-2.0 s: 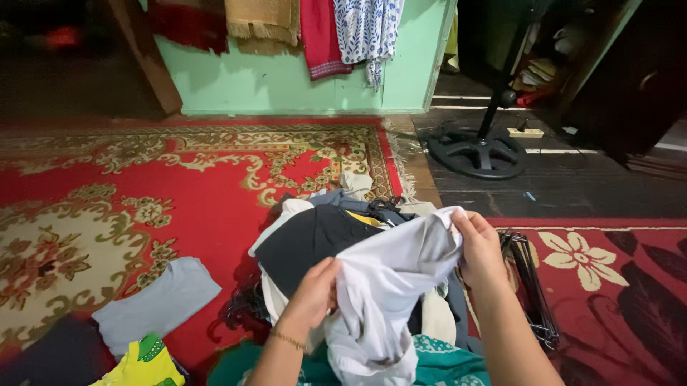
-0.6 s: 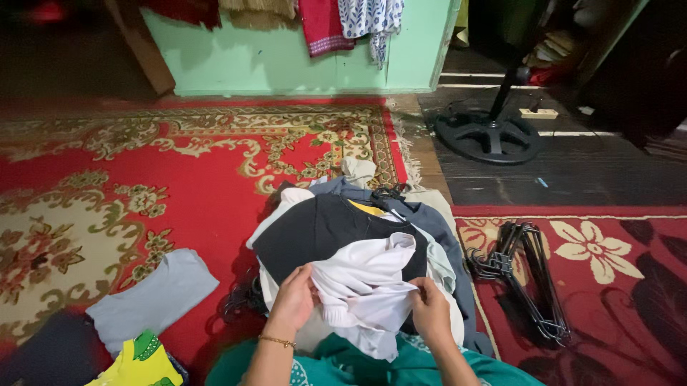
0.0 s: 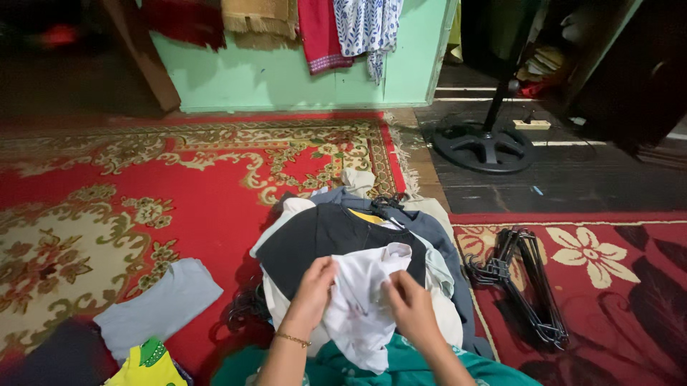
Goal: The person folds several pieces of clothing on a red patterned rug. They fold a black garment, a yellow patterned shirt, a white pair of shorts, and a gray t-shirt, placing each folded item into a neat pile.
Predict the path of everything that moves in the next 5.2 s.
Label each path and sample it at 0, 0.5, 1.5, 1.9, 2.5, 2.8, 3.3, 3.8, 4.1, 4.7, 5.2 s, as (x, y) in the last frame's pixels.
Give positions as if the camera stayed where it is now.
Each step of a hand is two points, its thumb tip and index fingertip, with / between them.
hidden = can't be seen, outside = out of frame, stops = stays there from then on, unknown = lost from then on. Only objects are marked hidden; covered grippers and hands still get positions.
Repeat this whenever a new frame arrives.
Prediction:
white shorts with pink side stripes: (363, 300) (368, 287) (379, 248) (396, 236) (380, 254) (385, 252) (367, 235) (375, 255) (377, 274) (386, 259) (390, 259)
left hand: (336, 264)/(343, 260) (333, 317)/(318, 302) (375, 214)/(354, 191) (353, 239)/(340, 224) (332, 183)/(327, 173) (319, 172)/(315, 162) (306, 165)/(296, 155) (307, 185)/(318, 179) (363, 185)/(377, 158) (385, 182)/(386, 167) (366, 184)/(361, 167)
right hand: (384, 284)/(387, 288) (428, 221)/(420, 228) (388, 223)/(397, 218) (464, 176)/(474, 178) (463, 199)/(436, 192) (442, 205)/(445, 201) (443, 177)/(456, 172) (467, 187)/(451, 182) (442, 198)/(444, 209) (430, 204)/(411, 201) (429, 186)/(423, 162)

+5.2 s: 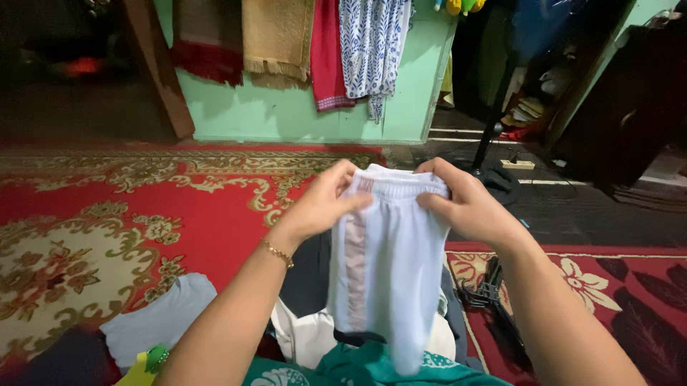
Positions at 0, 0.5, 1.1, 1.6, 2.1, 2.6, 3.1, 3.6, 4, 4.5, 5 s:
white shorts with pink side stripes: (389, 263) (388, 275) (374, 194) (353, 291) (353, 293) (354, 271) (356, 286) stops
left hand: (369, 199)/(366, 185) (352, 210)/(364, 190) (335, 204)/(341, 190) (319, 343)/(327, 343) (334, 359)/(332, 354) (315, 275)/(324, 286) (324, 300)/(327, 288) (318, 313)/(324, 289) (322, 307)/(323, 288) (366, 312)/(359, 291) (354, 311)/(352, 284)
right hand: (422, 200)/(417, 181) (432, 210)/(415, 177) (410, 208)/(408, 184) (389, 348)/(382, 343) (385, 353)/(370, 344) (390, 273)/(385, 282) (393, 296)/(397, 295) (322, 317)/(327, 293) (361, 307)/(366, 286) (362, 315)/(363, 293) (355, 304)/(356, 282)

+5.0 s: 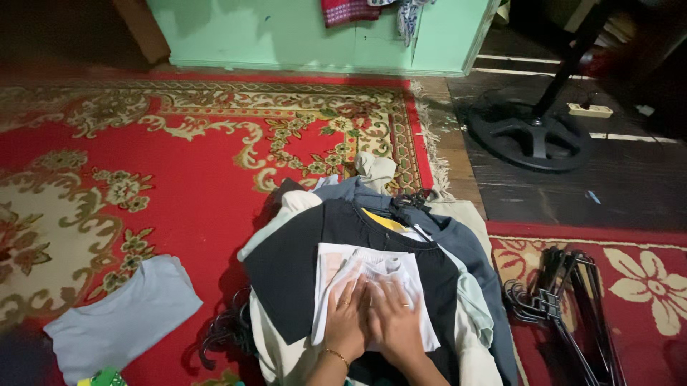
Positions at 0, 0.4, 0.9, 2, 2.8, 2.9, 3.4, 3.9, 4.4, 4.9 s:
white shorts with pink side stripes: (371, 295) (370, 296) (371, 297) (350, 291) (350, 291) (350, 291) (350, 291) (350, 291) (360, 319) (370, 350)
gray t-shirt: (126, 318) (126, 318) (126, 318) (121, 324) (119, 329) (118, 328) (251, 268) (374, 302) (371, 305) (363, 312)
left hand: (369, 319)/(368, 282) (372, 324)/(363, 292) (341, 335)/(337, 314) (105, 355)/(94, 356) (97, 339)/(109, 339) (92, 331)/(106, 322) (206, 274)/(207, 250) (327, 318)/(321, 298) (329, 318)/(311, 300) (322, 305)/(319, 295)
right hand: (372, 315)/(374, 283) (376, 312)/(381, 285) (373, 317)/(384, 292) (188, 311)/(194, 299) (181, 306)/(183, 305) (184, 301)/(183, 300) (332, 268)/(321, 244) (431, 320)/(425, 303) (417, 313)/(425, 313) (410, 312)/(407, 311)

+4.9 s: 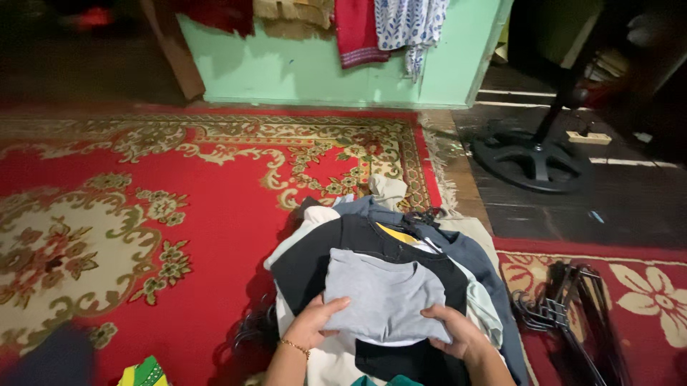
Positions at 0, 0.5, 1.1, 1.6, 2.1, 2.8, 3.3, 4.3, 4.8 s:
white shorts with pink side stripes: (389, 341) (281, 315) (213, 329) (171, 338) hidden hidden hidden hidden hidden
gray t-shirt: (384, 297) (291, 275) (200, 293) (203, 309) (184, 312) (190, 278) stops
black garment with red and blue print: (317, 257) (317, 257) (317, 257) (317, 257) (317, 257) (362, 262) (364, 261) (393, 374) (413, 364)
black clothes hanger: hidden hidden hidden hidden hidden (426, 244) (424, 242) (423, 338) (428, 297)
left hand: (345, 301)/(341, 294) (225, 288)/(234, 273) (125, 318)/(131, 302) (123, 331)/(131, 315) (206, 303)/(204, 282) (360, 292)/(360, 271) (363, 301)/(359, 275) (362, 311)/(365, 302) (376, 349)/(376, 319)
right hand: (424, 310)/(421, 312) (328, 276)/(324, 273) (214, 285)/(212, 279) (225, 299)/(235, 281) (227, 284)/(228, 266) (428, 257)/(437, 254) (431, 258)/(437, 252) (438, 353)/(438, 349) (489, 335)/(475, 320)

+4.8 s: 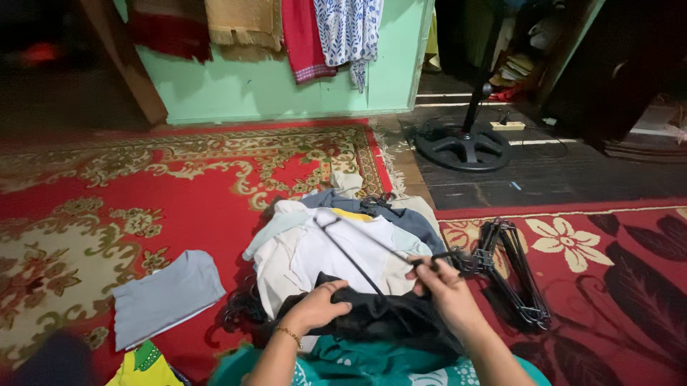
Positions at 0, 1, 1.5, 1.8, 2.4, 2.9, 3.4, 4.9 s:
black garment with red and blue print: (376, 318) (370, 324) (370, 324) (370, 324) (370, 324) (346, 323) (373, 308) (350, 335)
black clothes hanger: (376, 252) (474, 261) (505, 265) (505, 268) hidden hidden hidden hidden
left hand: (344, 308)/(343, 287) (450, 292)/(460, 273) (491, 286)/(482, 260) (494, 288)/(487, 263) (453, 325)/(454, 303) (385, 313)/(378, 308) (368, 299)/(367, 277) (306, 300)/(312, 289)
right hand: (420, 270)/(411, 263) (490, 280)/(479, 268) (518, 296)/(519, 282) (520, 293)/(519, 280) (490, 297)/(487, 286) (431, 311)/(430, 296) (381, 300)/(390, 277) (397, 315)/(383, 307)

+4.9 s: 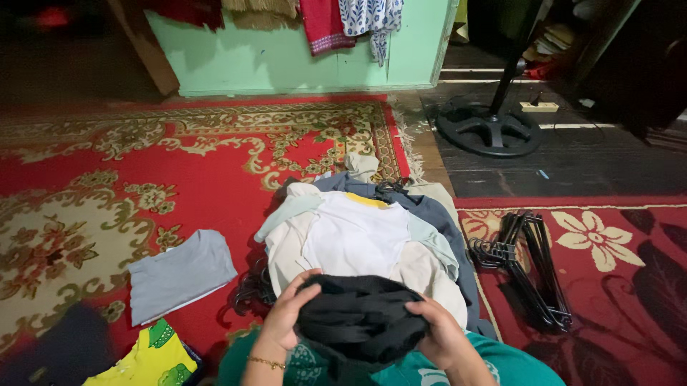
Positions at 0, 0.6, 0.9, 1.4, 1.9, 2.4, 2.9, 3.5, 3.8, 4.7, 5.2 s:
black garment with red and blue print: (360, 320) (373, 297) (380, 303) (364, 303) (357, 301) (375, 307) (379, 303) (375, 307) (370, 300) (359, 283) (350, 271)
left hand: (316, 286)/(322, 274) (352, 303)/(347, 293) (316, 280)/(319, 278) (317, 276)/(319, 276) (298, 275)/(298, 275) (335, 308)/(329, 259) (320, 263)/(321, 258) (368, 249)/(371, 253) (341, 232)/(343, 238) (354, 308)/(345, 328) (328, 254)/(321, 241)
right hand: (410, 306)/(396, 297) (415, 289)/(401, 282) (428, 283)/(413, 281) (391, 285)/(396, 273) (410, 276)/(409, 277) (425, 270)/(421, 274) (439, 275)/(436, 280) (392, 281)/(408, 260) (413, 270)/(418, 264) (371, 347)/(362, 325) (391, 281)/(388, 281)

